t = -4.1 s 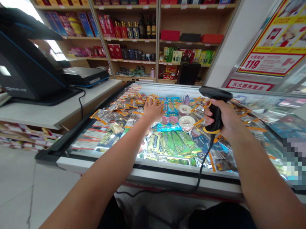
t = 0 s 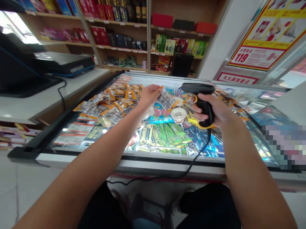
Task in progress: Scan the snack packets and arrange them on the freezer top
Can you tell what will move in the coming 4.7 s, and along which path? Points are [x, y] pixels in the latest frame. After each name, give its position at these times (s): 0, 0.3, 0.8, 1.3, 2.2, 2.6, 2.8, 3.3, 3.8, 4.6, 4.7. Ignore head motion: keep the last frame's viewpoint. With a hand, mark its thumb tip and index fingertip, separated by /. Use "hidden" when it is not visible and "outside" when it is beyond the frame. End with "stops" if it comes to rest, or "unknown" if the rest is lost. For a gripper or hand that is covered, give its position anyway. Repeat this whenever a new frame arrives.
black and yellow barcode scanner: [203, 102] [192, 109] [193, 108] [254, 86] [282, 81] [277, 78] [253, 82] [201, 104] [198, 103] [219, 92] [219, 91]
orange-edged snack packet: [167, 100] [160, 101] [156, 94] hidden hidden hidden hidden hidden hidden hidden hidden
orange-edged snack packet: hidden hidden hidden hidden hidden [198, 99] [188, 97] [157, 93] [157, 94] [151, 99] hidden
left hand: [162, 90]/[163, 90] [159, 89]/[159, 89] [154, 87]/[156, 86] [157, 103]/[158, 100] [212, 104]/[208, 96] [204, 104]/[198, 99] [190, 96]/[182, 96] [157, 86]/[156, 87] [157, 86]/[156, 87] [154, 107]/[160, 102] [147, 106]/[155, 100]
right hand: [198, 96]/[195, 102] [183, 109]/[190, 118] [186, 105]/[191, 112] [263, 85]/[258, 81] [273, 84]/[258, 77] [292, 77]/[284, 74] [254, 76]/[246, 79] [196, 107]/[201, 113] [191, 106]/[197, 110] [213, 85]/[211, 91] [213, 85]/[211, 90]

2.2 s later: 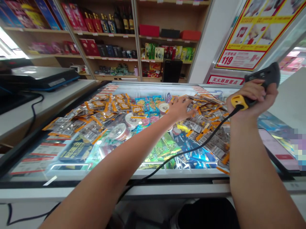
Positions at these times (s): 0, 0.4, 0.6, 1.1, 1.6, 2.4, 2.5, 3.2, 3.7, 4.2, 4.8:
black and yellow barcode scanner: [258, 85] [253, 83] [228, 88] [177, 115] [175, 114] [196, 100] [196, 99] [203, 96] [198, 101] [176, 111] [183, 106]
orange-edged snack packet: hidden [181, 106] [168, 106] [137, 104] [136, 104] [134, 109] hidden hidden hidden hidden hidden
orange-edged snack packet: hidden hidden hidden hidden hidden hidden hidden hidden [169, 111] [142, 98] [132, 100]
left hand: [196, 110]/[193, 102] [187, 111]/[181, 106] [170, 105]/[163, 104] [136, 96]/[135, 97] [136, 96]/[135, 97] [137, 118]/[143, 112] [130, 117]/[138, 109] [144, 126]/[146, 115] [169, 116]/[167, 111] [137, 98]/[135, 96] [131, 101]/[131, 92]
right hand: [250, 88]/[235, 81] [266, 81]/[258, 78] [227, 83]/[221, 85] [171, 119]/[179, 124] [168, 117]/[175, 121] [188, 93]/[189, 99] [189, 93]/[189, 98] [195, 89]/[194, 94] [190, 94]/[191, 99] [168, 113]/[175, 118] [175, 104]/[179, 109]

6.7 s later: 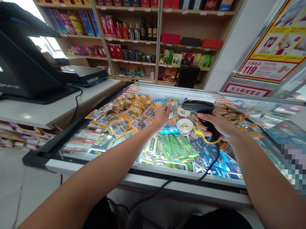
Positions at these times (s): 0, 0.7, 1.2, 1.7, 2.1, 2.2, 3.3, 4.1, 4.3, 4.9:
black and yellow barcode scanner: [205, 116] [242, 103] [249, 102] [249, 102] [210, 117] [208, 118] [246, 102] [247, 102] [228, 111] [200, 125]
orange-edged snack packet: [172, 109] [150, 109] hidden hidden hidden hidden hidden hidden hidden hidden
orange-edged snack packet: hidden hidden hidden [199, 115] [168, 105] [167, 105] hidden hidden hidden hidden
orange-edged snack packet: hidden hidden hidden hidden hidden hidden hidden [198, 120] [180, 114] [174, 120]
left hand: [170, 108]/[169, 113] [152, 108]/[149, 105] [207, 125]/[209, 117] [200, 118]/[196, 117] [167, 106]/[168, 103] [167, 106]/[168, 103] [154, 103]/[151, 97] [196, 129]/[200, 115] [182, 120]/[181, 108] [170, 129]/[178, 114]
right hand: [197, 116]/[200, 123] [235, 97]/[234, 100] [245, 95]/[244, 98] [243, 93]/[241, 98] [203, 114]/[203, 120] [201, 116]/[203, 123] [239, 95]/[238, 99] [242, 96]/[237, 99] [220, 108]/[219, 113] [197, 137]/[204, 139]

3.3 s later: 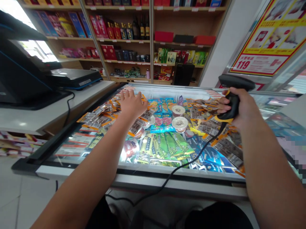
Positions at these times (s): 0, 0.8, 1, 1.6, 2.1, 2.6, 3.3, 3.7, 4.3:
black and yellow barcode scanner: [234, 97] [234, 97] [217, 107] [192, 122] [194, 120] [217, 103] [247, 93] [236, 97] [192, 114]
orange-edged snack packet: hidden [191, 117] [173, 112] [167, 118] [168, 116] hidden hidden hidden hidden
orange-edged snack packet: hidden hidden hidden hidden hidden hidden hidden [191, 112] [156, 95]
left hand: [147, 102]/[144, 97] [189, 126]/[192, 112] [175, 119]/[173, 106] [163, 128]/[171, 112] [164, 125]/[172, 112] [139, 99]/[131, 97] [194, 114]/[185, 112] [193, 115]/[187, 114] [160, 97]/[156, 94]
right hand: [227, 90]/[227, 94] [229, 91]/[226, 94] [209, 105]/[209, 109] [189, 134]/[196, 135] [190, 130]/[196, 133] [208, 99]/[208, 101] [249, 85]/[244, 90] [234, 86]/[230, 95] [183, 115]/[188, 120]

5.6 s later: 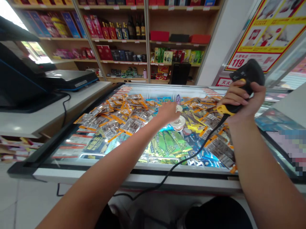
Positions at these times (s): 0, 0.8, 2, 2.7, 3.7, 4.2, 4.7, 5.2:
black and yellow barcode scanner: [245, 85] [227, 95] [205, 100] [229, 94] [197, 106] [191, 108] [200, 103] [258, 84]
orange-edged snack packet: hidden [174, 105] [137, 96] hidden hidden hidden hidden hidden
left hand: [178, 111]/[176, 105] [173, 104]/[172, 110] [137, 97]/[141, 93] [187, 103]/[179, 103] [164, 97]/[163, 95] [160, 98]/[160, 96] [126, 97]/[124, 97] [199, 120]/[195, 117]
right hand: [254, 85]/[245, 84] [222, 92]/[219, 95] [199, 96]/[198, 99] [226, 89]/[226, 92] [190, 104]/[191, 109] [184, 108]/[189, 115] [193, 102]/[194, 104] [271, 84]/[269, 75]

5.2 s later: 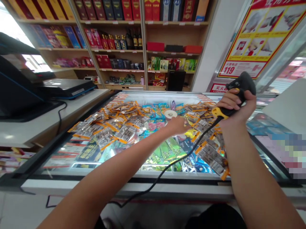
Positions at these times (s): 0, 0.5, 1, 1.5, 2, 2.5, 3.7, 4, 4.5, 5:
black and yellow barcode scanner: [238, 94] [230, 95] [180, 120] [180, 120] [181, 120] [184, 116] [227, 95] [194, 116] [187, 122] [196, 112]
orange-edged snack packet: hidden [192, 117] [145, 110] [150, 109] [150, 109] [121, 106] hidden hidden hidden hidden
orange-edged snack packet: hidden hidden hidden hidden hidden hidden [183, 128] [165, 122] [164, 118] [159, 120]
left hand: [190, 126]/[187, 124] [193, 119]/[188, 116] [145, 104]/[143, 100] [148, 103]/[147, 98] [148, 103]/[147, 98] [118, 103]/[121, 101] [185, 138]/[180, 130] [164, 126]/[160, 126] [163, 124]/[160, 125] [168, 127]/[169, 121]
right hand: [247, 94]/[245, 85] [233, 89]/[228, 94] [172, 122]/[180, 127] [173, 123]/[179, 127] [174, 123]/[180, 126] [176, 116]/[183, 122] [224, 91]/[220, 98] [187, 111]/[191, 118] [179, 118]/[185, 126] [190, 105]/[190, 112]

